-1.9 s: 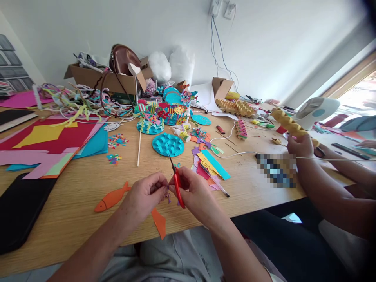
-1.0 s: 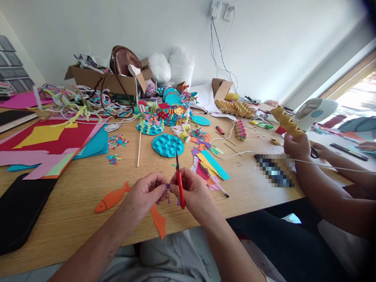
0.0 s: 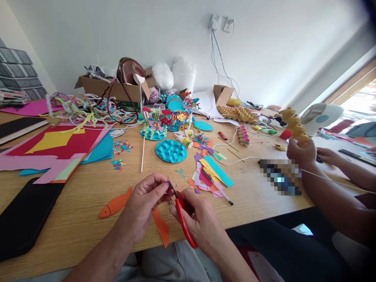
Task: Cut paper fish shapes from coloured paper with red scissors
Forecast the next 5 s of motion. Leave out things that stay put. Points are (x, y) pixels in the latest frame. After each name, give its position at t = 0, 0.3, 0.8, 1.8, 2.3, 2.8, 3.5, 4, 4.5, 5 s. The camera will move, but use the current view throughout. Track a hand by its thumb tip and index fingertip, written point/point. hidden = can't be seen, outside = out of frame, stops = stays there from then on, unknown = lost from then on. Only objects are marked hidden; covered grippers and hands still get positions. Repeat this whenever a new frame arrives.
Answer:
red scissors: (180, 211) (181, 209) (182, 211) (183, 214) (184, 209) (186, 203) (188, 202) (213, 194) (213, 199) (213, 198)
small purple paper piece: (169, 183) (169, 183) (169, 185) (165, 186) (154, 184) (123, 164) hidden hidden hidden hidden
left hand: (172, 184)/(171, 187) (173, 183)/(172, 186) (172, 185)/(170, 187) (168, 184)/(165, 188) (156, 183)/(154, 185) (127, 163)/(125, 164) (128, 159)/(129, 162) (183, 192)/(190, 196) (188, 191)/(190, 194) (190, 190)/(190, 194)
right hand: (171, 205)/(185, 214) (171, 206)/(185, 214) (171, 209)/(187, 217) (173, 212)/(191, 220) (178, 206)/(188, 213) (184, 199)/(188, 205) (189, 197)/(191, 203) (199, 191)/(210, 199) (202, 197)/(213, 205) (201, 195)/(212, 204)

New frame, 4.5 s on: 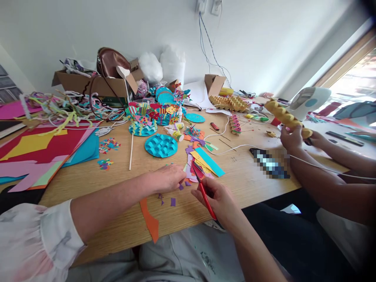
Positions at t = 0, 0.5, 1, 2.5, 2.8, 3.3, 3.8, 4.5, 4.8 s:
red scissors: (202, 190) (202, 189) (191, 181) (169, 206) (171, 206) stops
small purple paper piece: (181, 187) (182, 186) (178, 181) (154, 177) (156, 179) (155, 182) stops
left hand: (179, 184)/(180, 187) (180, 184)/(181, 188) (173, 183)/(176, 183) (155, 176)/(155, 181) (158, 178)/(157, 182) (159, 179)/(158, 183) (156, 177)/(155, 181) (159, 183)/(160, 191) (160, 185)/(159, 191)
right hand: (191, 190)/(202, 196) (189, 188)/(200, 195) (178, 182)/(186, 183) (155, 200)/(169, 208) (156, 200)/(171, 208) (156, 203)/(174, 211) (156, 205)/(176, 214) stops

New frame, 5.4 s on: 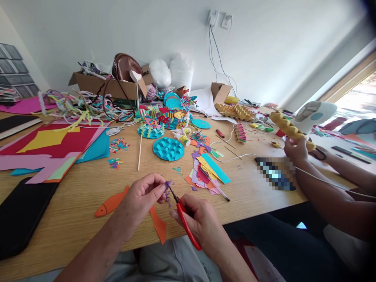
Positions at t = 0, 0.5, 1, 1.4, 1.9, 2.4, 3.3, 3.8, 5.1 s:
red scissors: (182, 214) (180, 215) (183, 215) (183, 208) (182, 209) (187, 205) (184, 207) stops
left hand: (168, 185)/(169, 192) (169, 189)/(170, 197) (169, 188)/(170, 196) (168, 182)/(167, 187) (171, 181)/(171, 186) (171, 179)/(171, 184) (174, 178)/(173, 183) (175, 180)/(175, 185) (172, 183)/(173, 186)
right hand: (169, 210)/(187, 219) (167, 211)/(184, 220) (170, 211)/(188, 220) (171, 204)/(185, 214) (169, 203)/(182, 213) (173, 200)/(183, 211) (170, 200)/(182, 211) (170, 201)/(183, 211) (169, 205)/(184, 216)

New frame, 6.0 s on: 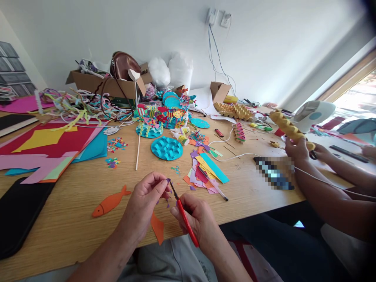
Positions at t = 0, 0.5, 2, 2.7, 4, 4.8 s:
red scissors: (182, 211) (181, 212) (213, 200) (209, 205) (186, 184) (176, 210)
small purple paper piece: hidden hidden (179, 206) hidden (171, 186) (168, 182)
left hand: (168, 180)/(169, 185) (169, 184)/(168, 189) (158, 190)/(161, 194) (180, 200)/(181, 206) (173, 186)/(172, 193) (169, 182)/(169, 185)
right hand: (168, 206)/(184, 216) (168, 208)/(183, 218) (200, 193)/(205, 201) (197, 198)/(205, 207) (170, 183)/(179, 184) (165, 205)/(179, 212)

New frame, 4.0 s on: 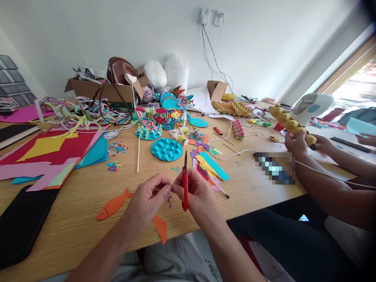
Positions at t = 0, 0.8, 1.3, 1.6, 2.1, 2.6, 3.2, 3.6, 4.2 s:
red scissors: (186, 183) (177, 209) (179, 210) (180, 210) (181, 210) (181, 212) (183, 213) (183, 213) (184, 210)
left hand: (173, 186)/(173, 193) (169, 182)/(169, 186) (171, 185)/(171, 187) (170, 183)/(170, 186) (167, 180)/(168, 185) (170, 187)/(171, 196) (170, 186)/(170, 193) (169, 183)/(167, 190) (169, 182)/(168, 186)
right hand: (170, 184)/(179, 184) (166, 205)/(180, 211) (167, 205)/(184, 214) (168, 206)/(186, 214) (170, 206)/(188, 215) (168, 209)/(186, 217) (172, 210)/(189, 218) (171, 210)/(187, 219) (171, 206)/(186, 214)

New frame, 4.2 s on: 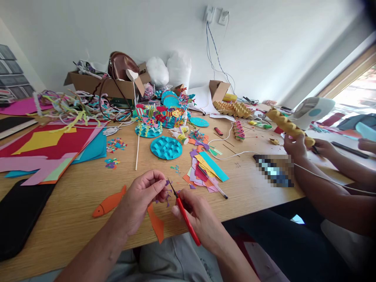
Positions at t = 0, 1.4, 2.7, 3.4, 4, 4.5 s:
red scissors: (182, 209) (181, 209) (175, 185) (181, 185) (176, 207) (176, 206)
left hand: (168, 180)/(166, 185) (169, 179)/(166, 184) (168, 191)/(167, 186) (169, 184)/(166, 192) stops
right hand: (170, 205)/(184, 213) (168, 208)/(184, 215) (169, 190)/(174, 188) (165, 185)/(175, 186) (164, 203)/(179, 210) (166, 204)/(183, 212)

